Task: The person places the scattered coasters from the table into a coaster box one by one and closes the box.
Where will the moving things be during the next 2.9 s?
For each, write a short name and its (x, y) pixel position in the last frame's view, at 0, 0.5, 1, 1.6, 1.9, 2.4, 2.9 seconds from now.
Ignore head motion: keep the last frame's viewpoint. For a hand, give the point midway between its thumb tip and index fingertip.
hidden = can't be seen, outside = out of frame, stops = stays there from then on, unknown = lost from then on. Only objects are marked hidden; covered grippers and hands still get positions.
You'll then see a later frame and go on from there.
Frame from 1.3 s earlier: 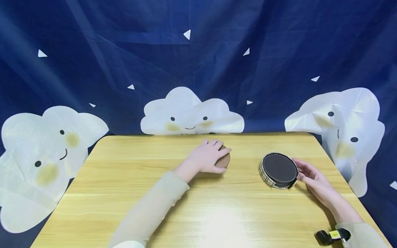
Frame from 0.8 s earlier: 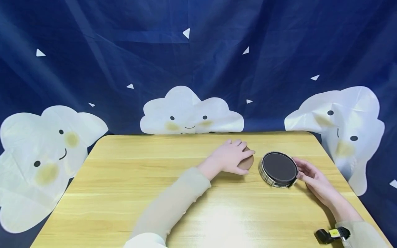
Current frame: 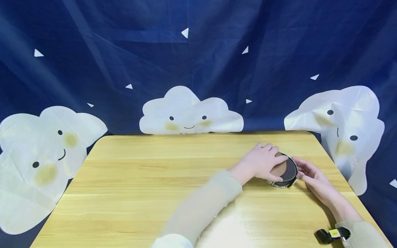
round brown coaster: (274, 164) (280, 165) stops
left hand: (286, 169) (293, 171) (298, 173) stops

